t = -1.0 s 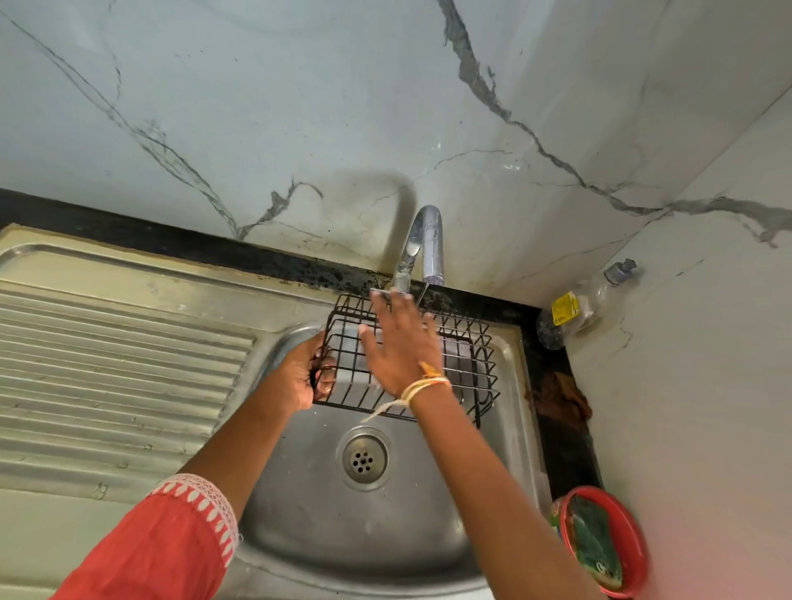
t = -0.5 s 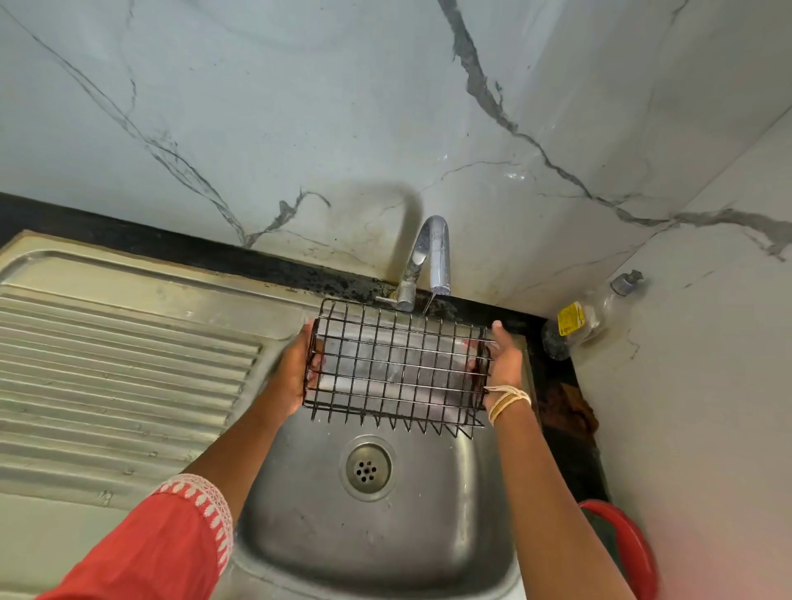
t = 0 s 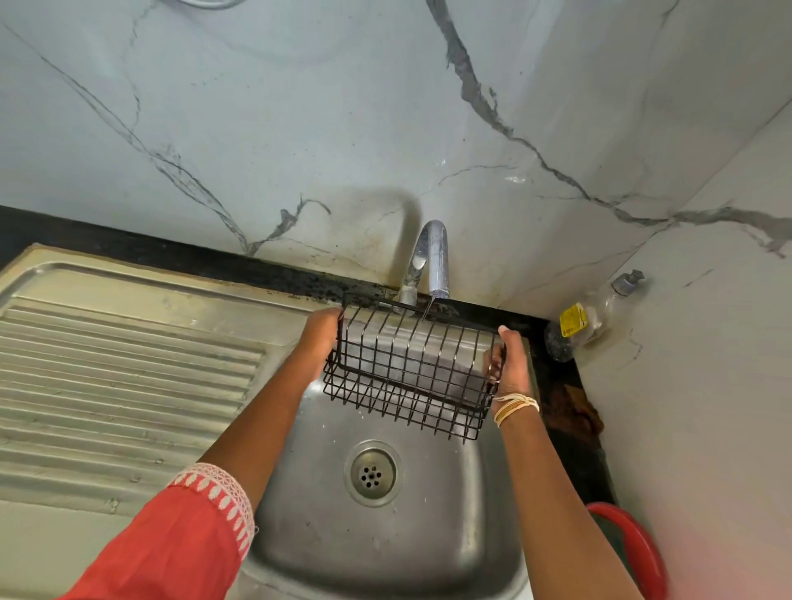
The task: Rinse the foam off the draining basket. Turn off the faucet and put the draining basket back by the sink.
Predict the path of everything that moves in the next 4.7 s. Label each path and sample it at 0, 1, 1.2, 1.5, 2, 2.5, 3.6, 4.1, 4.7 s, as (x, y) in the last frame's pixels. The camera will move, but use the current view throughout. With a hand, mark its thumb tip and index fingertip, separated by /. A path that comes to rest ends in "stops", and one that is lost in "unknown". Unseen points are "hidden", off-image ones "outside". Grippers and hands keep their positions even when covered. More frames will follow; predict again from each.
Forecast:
black wire draining basket: (412, 369) (415, 370) (414, 369) (399, 370) (419, 369) (400, 411) (389, 382) (384, 389) (423, 416)
left hand: (340, 305)/(351, 318) (400, 343)/(407, 315) (398, 338)/(394, 313) (468, 369)/(476, 341) (351, 298)/(341, 314) (319, 381)/(338, 357) (319, 371)/(333, 337) (302, 391)/(318, 348) (319, 424)/(329, 341)
right hand: (499, 331)/(505, 360) (487, 325)/(494, 350) (496, 326)/(504, 352) (476, 324)/(479, 344) (500, 331)/(506, 354) (467, 388)/(461, 384) (401, 291)/(397, 298) (485, 319)/(490, 356) (506, 429)/(524, 381)

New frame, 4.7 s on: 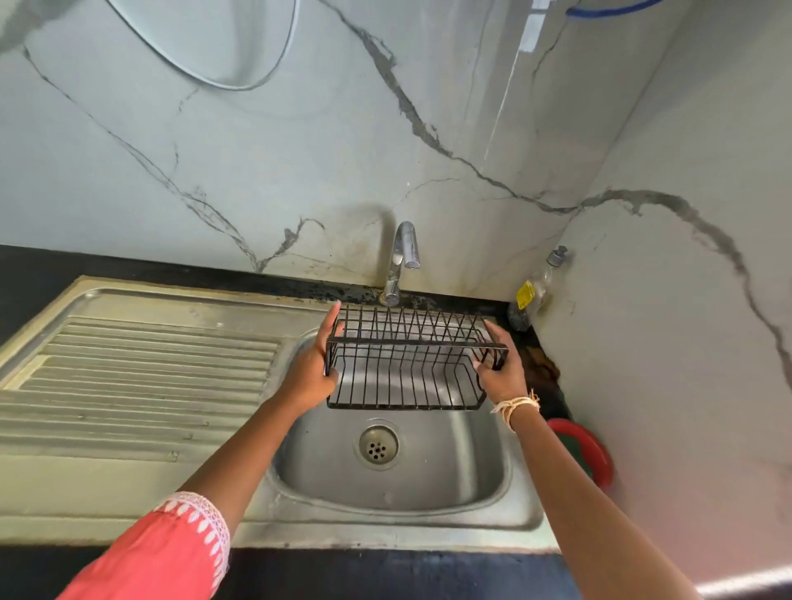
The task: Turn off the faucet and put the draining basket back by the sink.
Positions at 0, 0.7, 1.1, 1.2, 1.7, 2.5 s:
black wire draining basket: (411, 358) (362, 381) (190, 347) (158, 349) (131, 359) (121, 361)
left hand: (333, 373)/(336, 303) (258, 396)/(267, 358) (102, 399)/(114, 392) (85, 405)/(89, 396) (83, 396)/(69, 413) (37, 425)/(56, 445)
right hand: (475, 364)/(483, 326) (424, 343)/(432, 338) (244, 334)/(278, 331) (197, 349)/(247, 335) (181, 352)/(208, 344) (186, 348)/(211, 367)

